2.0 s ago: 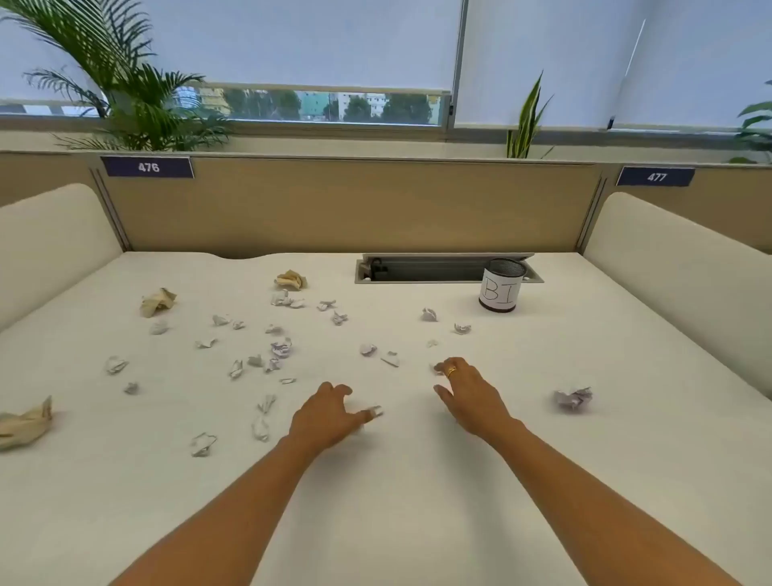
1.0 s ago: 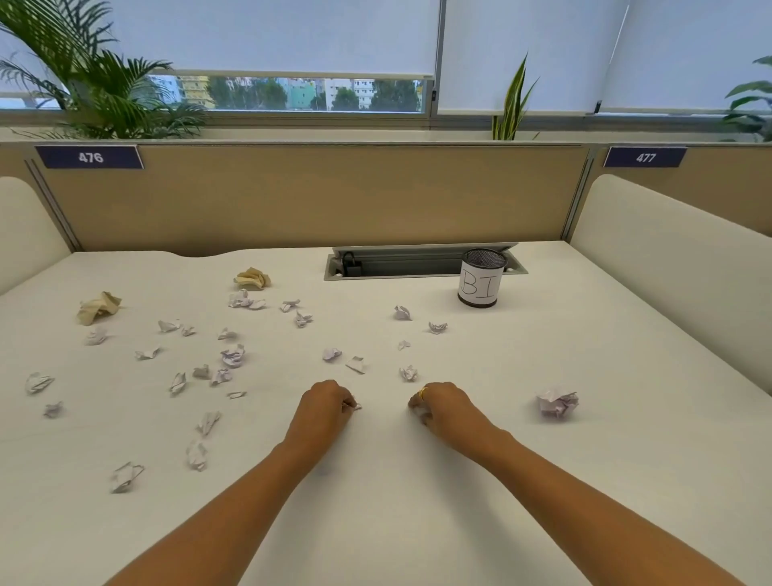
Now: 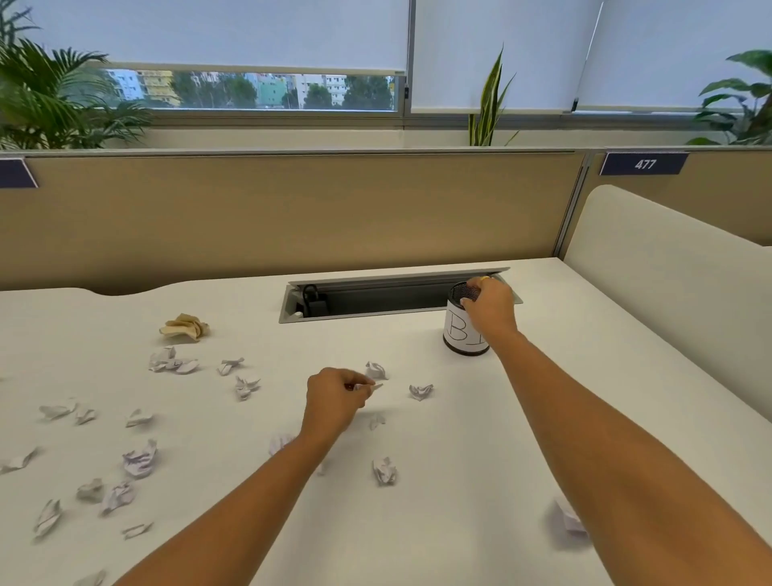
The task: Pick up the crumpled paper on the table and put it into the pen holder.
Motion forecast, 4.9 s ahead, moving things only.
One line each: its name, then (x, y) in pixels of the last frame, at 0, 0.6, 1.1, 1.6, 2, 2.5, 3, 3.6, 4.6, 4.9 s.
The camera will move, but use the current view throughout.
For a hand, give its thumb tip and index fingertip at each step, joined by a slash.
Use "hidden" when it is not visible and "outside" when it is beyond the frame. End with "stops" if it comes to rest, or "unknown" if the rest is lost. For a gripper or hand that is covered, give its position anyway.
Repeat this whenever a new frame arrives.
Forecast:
small white paper scrap: (374, 387) (464, 301) hidden hidden hidden hidden hidden hidden hidden hidden
crumpled white paper: (420, 391) (420, 391) (420, 391) (420, 391) (381, 399) (393, 397) (469, 289) hidden hidden hidden
crumpled white paper: (384, 471) (384, 471) (384, 471) (384, 471) (384, 471) (384, 471) (384, 471) (384, 471) (386, 448) (389, 422)
left hand: (369, 383)/(370, 380) (463, 300)/(457, 299) (483, 286)/(468, 279) (372, 321)/(367, 323) (315, 377)/(313, 369) (329, 387)/(323, 364) stops
right hand: (469, 296)/(472, 281) (452, 373)/(451, 366) (450, 386)/(448, 381) (439, 384)/(435, 373) (368, 421)/(373, 397) (394, 398)/(384, 394) (474, 285)/(473, 277) (398, 340)/(392, 333) (379, 449)/(370, 442) (392, 415)/(377, 414)

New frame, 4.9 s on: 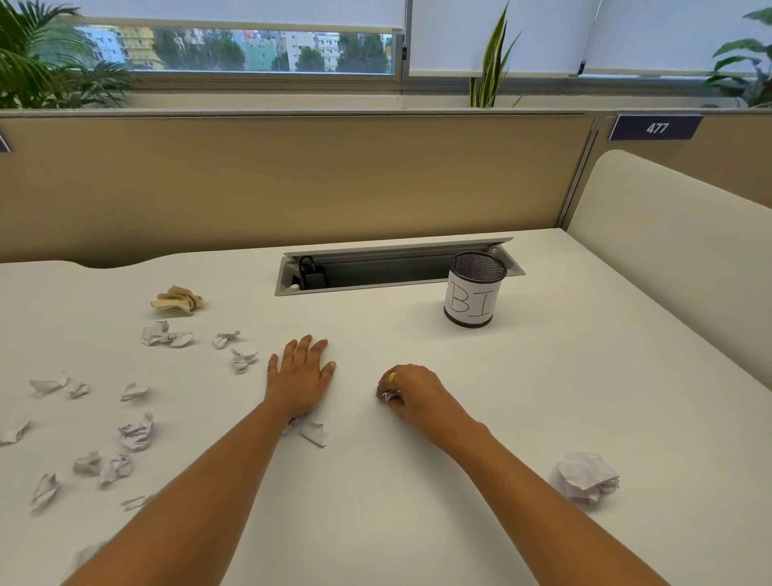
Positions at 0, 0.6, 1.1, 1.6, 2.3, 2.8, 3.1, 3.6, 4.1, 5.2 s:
crumpled white paper: (390, 394) (472, 257) (476, 267) hidden hidden hidden hidden hidden hidden hidden
crumpled white and purple paper: (293, 425) (293, 425) (293, 425) (293, 425) (331, 415) (344, 411) (379, 369) (474, 259) hidden hidden
left hand: (328, 360)/(322, 336) (328, 359)/(323, 335) (307, 362)/(313, 348) (281, 410)/(278, 394) (341, 425)/(331, 371) (351, 409)/(355, 402) (385, 370)/(387, 361) (473, 261)/(475, 252) (468, 269)/(466, 243) (244, 393)/(213, 375)
right hand: (392, 388)/(377, 387) (481, 254)/(474, 253) (475, 265)/(480, 243) (439, 347)/(436, 321) (448, 388)/(450, 368) (450, 390)/(449, 376) (450, 389)/(449, 378) (450, 393)/(447, 391) (451, 392)/(445, 392) (320, 394)/(317, 370)

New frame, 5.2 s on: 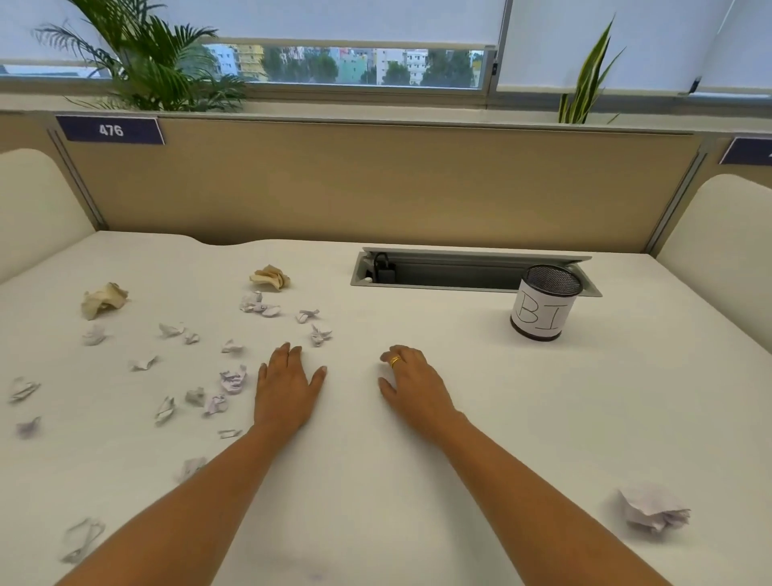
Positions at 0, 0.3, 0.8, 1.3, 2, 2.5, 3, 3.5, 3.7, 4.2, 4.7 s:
crumpled white paper: (320, 335) (320, 335) (324, 338) (329, 342) (501, 271) (533, 276) hidden hidden hidden hidden hidden
crumpled white paper: (258, 304) (258, 304) (258, 304) (258, 304) (258, 304) (258, 304) (258, 304) (258, 304) (269, 305) (296, 308) (393, 294)
left hand: (320, 363)/(295, 344) (315, 359)/(289, 340) (315, 357)/(289, 338) (316, 359)/(290, 341) (316, 364)/(292, 348) (317, 362)/(293, 346) (316, 360)/(292, 343) (284, 324)/(271, 301) (285, 319)/(272, 297) (294, 323)/(301, 327) (392, 292)/(395, 282)
right hand: (384, 376)/(384, 355) (331, 353)/(332, 321) (317, 335)/(296, 316) (333, 342)/(326, 338) (509, 271)/(502, 268) (543, 280)/(540, 278) (485, 279)/(484, 283) (459, 342)/(457, 335) (460, 342)/(458, 335) (460, 344)/(458, 339) (468, 352)/(464, 346)

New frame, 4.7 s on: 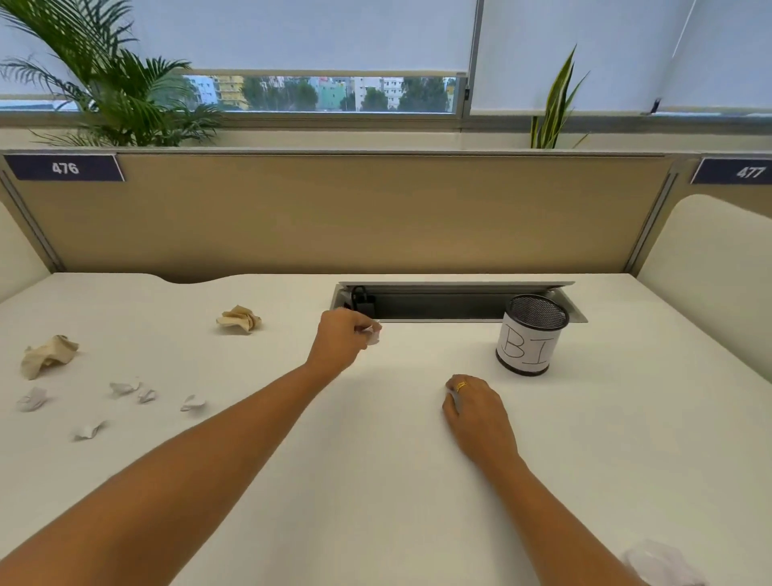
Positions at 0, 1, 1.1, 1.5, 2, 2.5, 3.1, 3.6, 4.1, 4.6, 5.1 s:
crumpled white paper: (370, 335) (537, 323) (537, 323) hidden hidden hidden hidden hidden hidden hidden hidden
crumpled white paper: outside outside outside outside outside outside outside outside outside (226, 534) (385, 433)
crumpled white paper: (137, 572) (137, 572) (137, 572) (137, 572) (137, 572) outside outside outside (242, 543) (290, 508) (479, 351)
left hand: (368, 334)/(372, 322) (535, 303)/(538, 286) (532, 304)/(537, 285) (482, 348)/(486, 344) (338, 497)/(348, 480) outside outside outside outside/(151, 581) (217, 537)/(226, 521) (386, 435)/(387, 424)
right hand: (453, 394)/(449, 387) (457, 396)/(447, 402) (457, 397)/(447, 404) (454, 425)/(450, 421) (418, 461)/(420, 458) (237, 567)/(234, 536) outside outside outside (269, 542)/(286, 535) (490, 360)/(494, 362)

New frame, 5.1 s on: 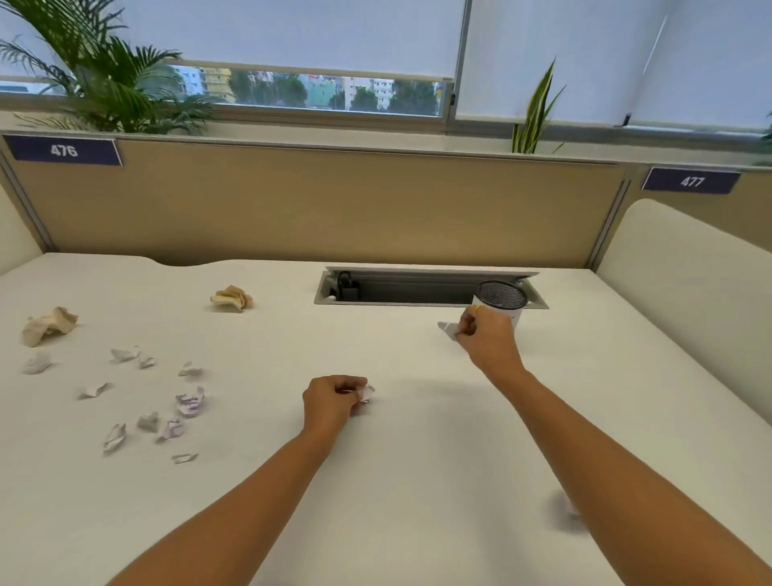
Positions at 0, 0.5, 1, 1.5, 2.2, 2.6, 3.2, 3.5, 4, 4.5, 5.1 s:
crumpled white paper: (364, 393) (404, 366) (484, 287) hidden hidden hidden hidden hidden hidden hidden hidden
crumpled white paper: (450, 329) (505, 299) hidden hidden hidden hidden hidden hidden hidden hidden hidden
crumpled grayish paper: (148, 422) (148, 422) (148, 422) (148, 422) (148, 422) (144, 426) (137, 432) (134, 435) (142, 444) (315, 398) (360, 378)
crumpled white and purple paper: (170, 429) (170, 429) (170, 429) (170, 429) (170, 429) (170, 429) (167, 423) (215, 418) (292, 408) (363, 400) (489, 298)
left hand: (366, 394)/(366, 385) (404, 366)/(403, 359) (473, 293)/(478, 283) (474, 295)/(477, 277) (356, 404)/(362, 386) (157, 453)/(159, 418) (118, 438)/(159, 396) (111, 439)/(136, 418) (126, 450)/(134, 433) (305, 403)/(314, 390) (355, 376)/(361, 376)
right hand: (457, 332)/(460, 332) (505, 294)/(512, 287) (515, 322)/(515, 320) (483, 366)/(479, 363) (407, 405)/(402, 390) (255, 460)/(235, 437) (196, 449)/(152, 420) (179, 449)/(169, 440) (228, 454)/(214, 477) (371, 395)/(355, 391) (493, 296)/(481, 297)

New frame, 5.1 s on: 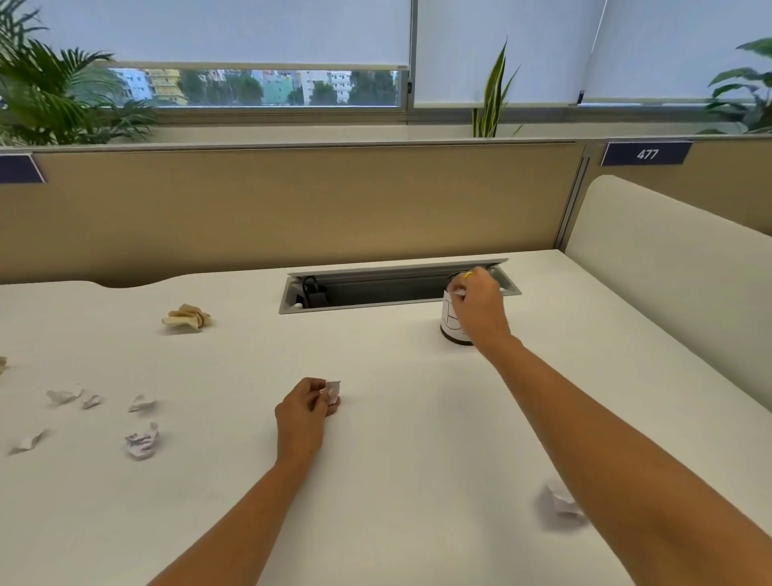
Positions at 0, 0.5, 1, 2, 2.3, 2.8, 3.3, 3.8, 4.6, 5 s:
crumpled grayish paper: (330, 391) (331, 390) (368, 367) (472, 293) (472, 293) hidden hidden hidden hidden hidden
crumpled purple-printed paper: (142, 441) (142, 441) (142, 441) (142, 441) (142, 441) (142, 441) (142, 441) (150, 444) (162, 448) (246, 399)
left hand: (326, 390)/(332, 390) (332, 387)/(334, 388) (365, 364)/(363, 362) (454, 266)/(457, 262) (402, 363)/(406, 357) (250, 476)/(258, 454) (104, 479)/(80, 467) (100, 490)/(92, 491) (105, 484)/(92, 481) (197, 440)/(186, 414)
right hand: (463, 289)/(451, 291) (483, 279)/(477, 266) (491, 360)/(493, 352) (483, 365)/(483, 361) (466, 391)/(469, 383) (381, 431)/(380, 433) (172, 450)/(188, 410) (101, 435)/(118, 395) (171, 449)/(175, 448) (249, 399)/(242, 386)

